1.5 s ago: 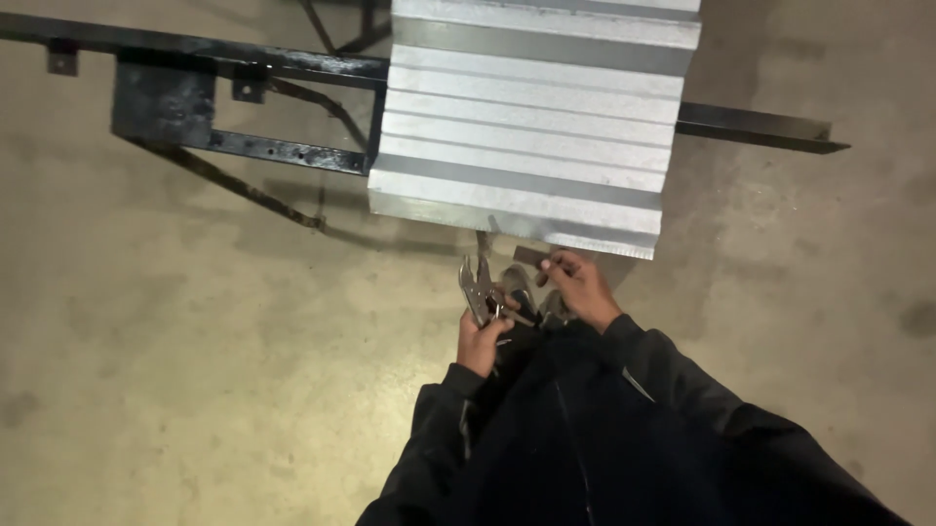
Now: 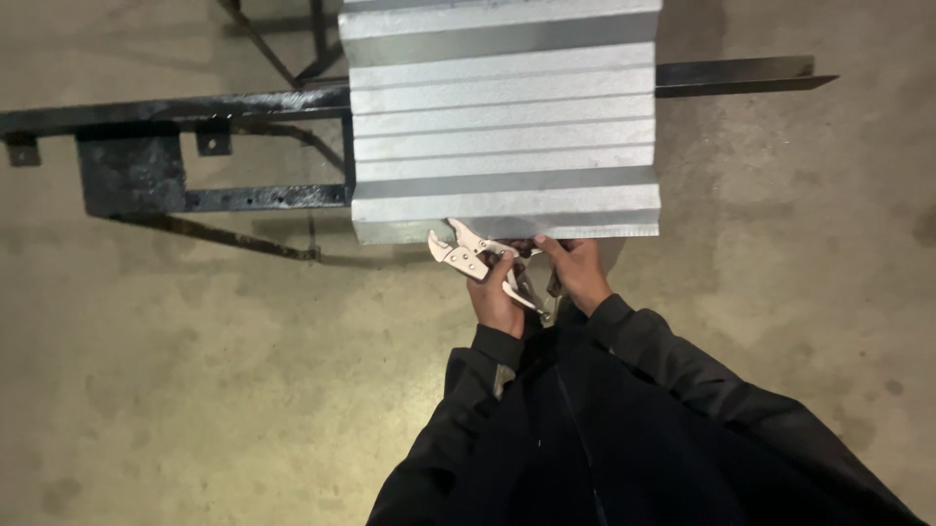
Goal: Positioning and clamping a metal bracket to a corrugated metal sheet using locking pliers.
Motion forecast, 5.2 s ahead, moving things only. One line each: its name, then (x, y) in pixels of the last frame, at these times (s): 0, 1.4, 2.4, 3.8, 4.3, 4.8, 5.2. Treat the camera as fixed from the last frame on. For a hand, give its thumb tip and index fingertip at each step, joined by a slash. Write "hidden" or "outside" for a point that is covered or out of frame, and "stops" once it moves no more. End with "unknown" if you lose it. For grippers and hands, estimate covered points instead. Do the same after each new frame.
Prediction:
silver locking pliers: (483, 264) (495, 244) (485, 264) (491, 257) (494, 261) (493, 257) (492, 253)
small dark metal bracket: (526, 245) (547, 242) (534, 248) (533, 237) (533, 233) stops
left hand: (510, 254)/(493, 243) (524, 244)/(507, 230) (509, 240)/(486, 245) (513, 238)/(499, 241) stops
right hand: (542, 238)/(550, 257) (561, 229)/(563, 236) (556, 235)/(552, 238) (553, 234)/(551, 233) (553, 234)/(552, 229) (554, 233)/(557, 231) (553, 234)/(560, 227)

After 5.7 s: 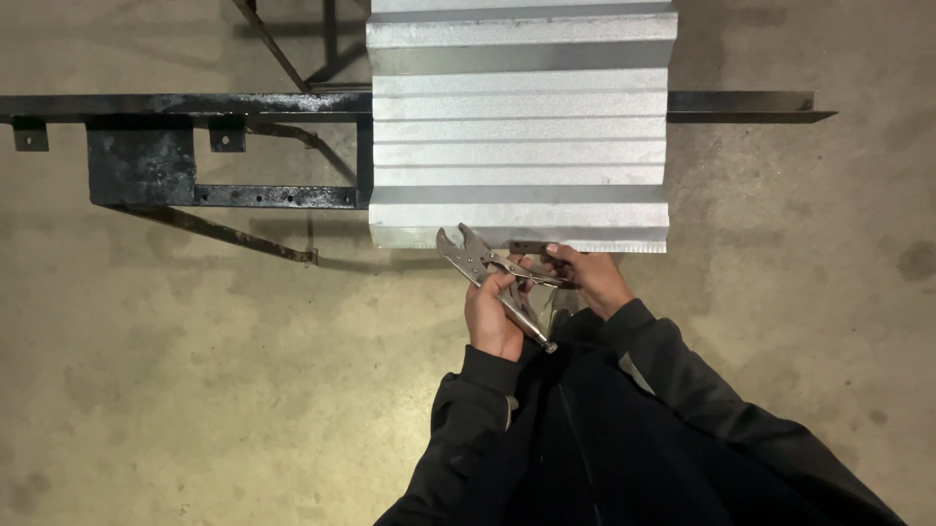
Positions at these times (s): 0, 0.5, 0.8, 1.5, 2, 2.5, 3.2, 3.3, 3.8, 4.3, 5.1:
silver locking pliers: (488, 273) (489, 278) (523, 315) (513, 303) (518, 279) (516, 281) (532, 290) stops
left hand: (512, 277)/(499, 256) (514, 288)/(508, 267) (532, 338)/(515, 313) (527, 329)/(517, 293) (512, 307)/(515, 250) (513, 308)/(517, 264) (534, 312)/(528, 281) stops

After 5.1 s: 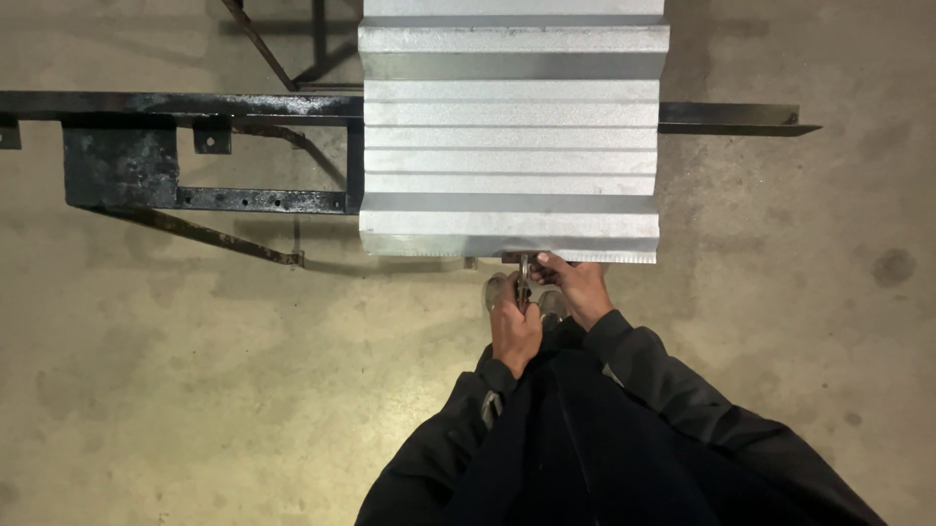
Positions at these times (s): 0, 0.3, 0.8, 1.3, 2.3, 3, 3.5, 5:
left hand: (530, 308)/(520, 272) (529, 305)/(516, 269) (525, 300)/(510, 270) (537, 285)/(519, 275) (528, 280)/(514, 275) (529, 284)/(522, 285) (536, 287)/(522, 301) (555, 279)/(538, 288)
right hand: (539, 259)/(543, 257) (539, 259)/(543, 257) (539, 257)/(543, 254) (538, 255)/(539, 250) (542, 254)/(539, 265) (527, 233)/(514, 201) (532, 228)/(518, 193) (556, 248)/(565, 233)

